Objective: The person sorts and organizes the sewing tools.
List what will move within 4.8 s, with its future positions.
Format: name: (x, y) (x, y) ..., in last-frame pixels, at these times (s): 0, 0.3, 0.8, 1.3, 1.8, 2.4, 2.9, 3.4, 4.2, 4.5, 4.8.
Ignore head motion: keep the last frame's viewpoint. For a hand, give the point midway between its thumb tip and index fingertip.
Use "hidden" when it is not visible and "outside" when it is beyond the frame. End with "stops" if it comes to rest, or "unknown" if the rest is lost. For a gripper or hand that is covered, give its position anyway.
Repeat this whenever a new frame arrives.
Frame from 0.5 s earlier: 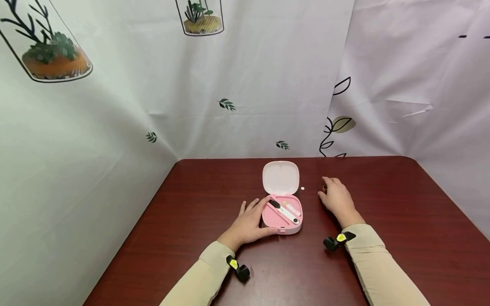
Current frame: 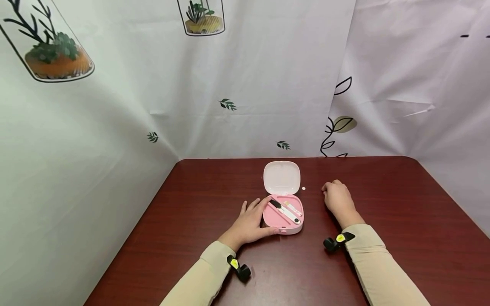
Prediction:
right hand: (324, 192) (318, 191) (298, 193) (288, 203) (285, 205) (287, 202) (309, 199) (322, 209) (309, 212) (305, 211) (303, 206)

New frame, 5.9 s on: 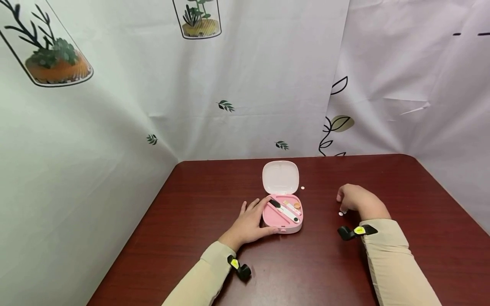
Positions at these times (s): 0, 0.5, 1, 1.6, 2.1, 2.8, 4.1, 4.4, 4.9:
white needle threader: (345, 212) (344, 210) (344, 208) (309, 197) (282, 208) hidden (276, 215) stops
right hand: (342, 209) (347, 213) (347, 213) (312, 199) (285, 210) (275, 217) (331, 204) stops

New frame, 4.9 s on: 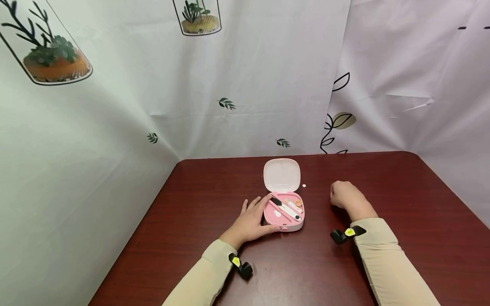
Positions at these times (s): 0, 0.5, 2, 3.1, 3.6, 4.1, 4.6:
right hand: (335, 200) (322, 198) (285, 207) (280, 219) (280, 222) (281, 221) (281, 217)

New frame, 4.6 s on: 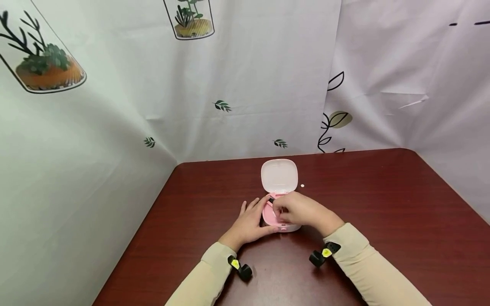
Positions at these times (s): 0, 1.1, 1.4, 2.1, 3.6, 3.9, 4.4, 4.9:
right hand: (279, 218) (295, 188) (292, 192) (288, 192) (302, 189) (302, 192) (309, 199) (311, 202)

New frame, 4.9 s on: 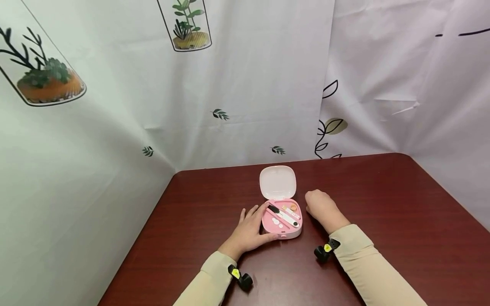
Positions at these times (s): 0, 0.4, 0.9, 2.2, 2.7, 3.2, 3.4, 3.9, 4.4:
left hand: (273, 220) (272, 221) (272, 221) (255, 192) (260, 196) (264, 205) (265, 209) (266, 217) (266, 218)
right hand: (309, 207) (310, 198) (275, 211) (292, 186) (292, 189) (287, 196) (286, 200) (288, 212) (287, 214)

